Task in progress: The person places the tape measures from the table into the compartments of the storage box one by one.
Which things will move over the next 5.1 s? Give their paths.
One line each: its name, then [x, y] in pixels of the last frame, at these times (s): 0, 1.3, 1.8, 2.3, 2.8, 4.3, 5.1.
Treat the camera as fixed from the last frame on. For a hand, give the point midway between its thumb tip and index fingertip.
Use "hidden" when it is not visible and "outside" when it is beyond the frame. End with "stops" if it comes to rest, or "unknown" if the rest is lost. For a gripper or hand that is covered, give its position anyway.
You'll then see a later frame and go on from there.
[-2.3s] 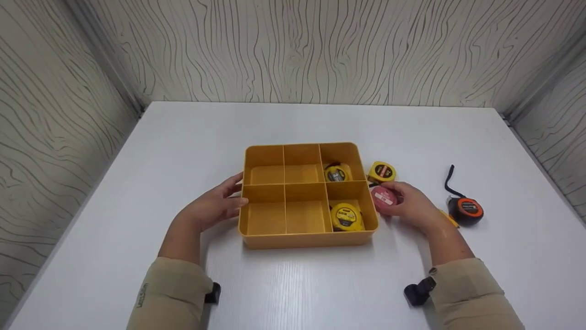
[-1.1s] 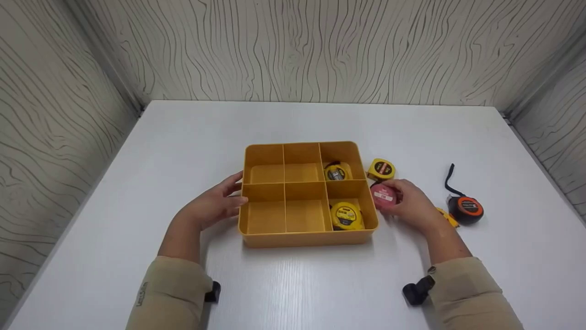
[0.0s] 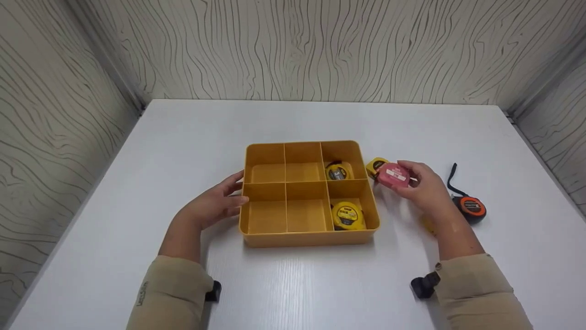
pink tape measure: [394, 176] [396, 148] [377, 138] [354, 134] [331, 142] [306, 169] [306, 177]
right hand: [401, 182] [402, 154] [383, 145] [361, 142] [339, 149] [313, 172] [315, 170]

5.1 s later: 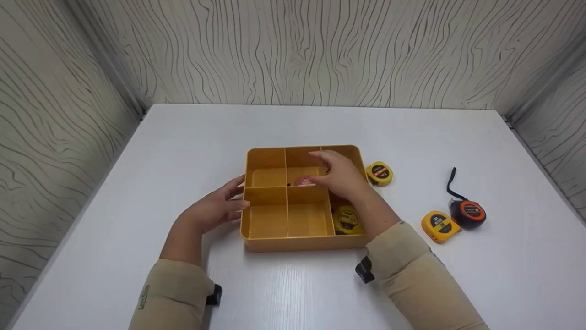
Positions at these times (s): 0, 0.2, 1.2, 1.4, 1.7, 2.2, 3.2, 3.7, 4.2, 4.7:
small yellow tape measure with red-striped label: [379, 173] [379, 173] [379, 173] [379, 173] [379, 173] [379, 172] [381, 173] [380, 175] [382, 169] [385, 157]
right hand: [316, 174] [323, 169] [384, 159] [388, 163] [387, 168] [385, 178] [389, 181] [388, 182] [390, 178] [393, 165]

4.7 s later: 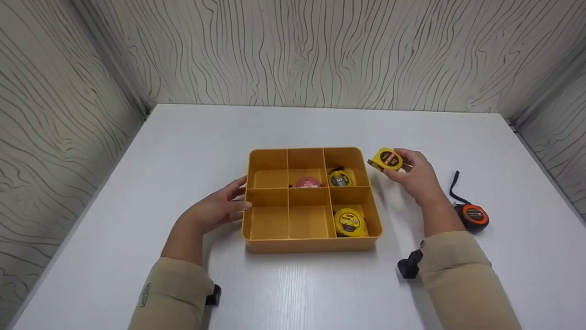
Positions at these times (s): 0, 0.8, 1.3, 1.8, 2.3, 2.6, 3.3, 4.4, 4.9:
small yellow tape measure with red-striped label: [387, 159] [369, 162] [342, 184] [321, 202] [312, 208] [308, 221] stops
right hand: [395, 168] [375, 171] [350, 192] [328, 210] [320, 217] [319, 219] [330, 204] [444, 193] [455, 214]

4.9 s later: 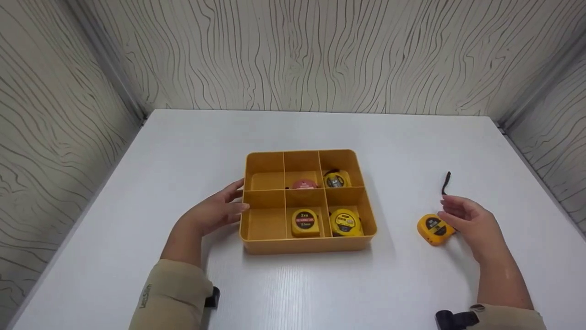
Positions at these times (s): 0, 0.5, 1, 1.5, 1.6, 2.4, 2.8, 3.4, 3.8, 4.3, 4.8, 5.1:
orange-yellow tape measure: [435, 228] [433, 228] [430, 221] [430, 219] [430, 218] [421, 213] [420, 212] [413, 191] [406, 176] [378, 161] [338, 154] [314, 155]
right hand: [447, 213] [438, 227] [431, 223] [432, 224] [433, 223] [430, 223] [430, 223] [425, 200] [418, 185] [389, 171] [350, 164] [326, 164]

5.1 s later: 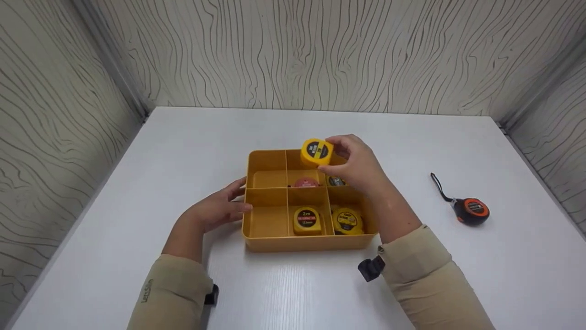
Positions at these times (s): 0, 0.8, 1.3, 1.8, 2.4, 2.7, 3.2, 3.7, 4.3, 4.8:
orange-yellow tape measure: [317, 153] [275, 164] [269, 170] [269, 181] stops
right hand: [329, 163] [286, 172] [281, 178] [283, 179] [283, 177] [286, 171] [299, 171] [331, 174] [396, 177] [450, 181]

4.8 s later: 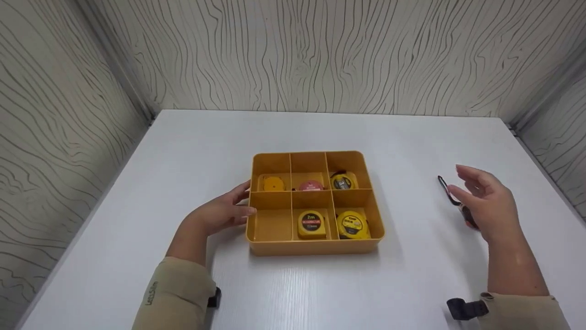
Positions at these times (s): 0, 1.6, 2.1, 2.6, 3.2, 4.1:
black and orange tape measure: [470, 217] hidden [479, 213] [478, 203] [473, 181] [450, 152]

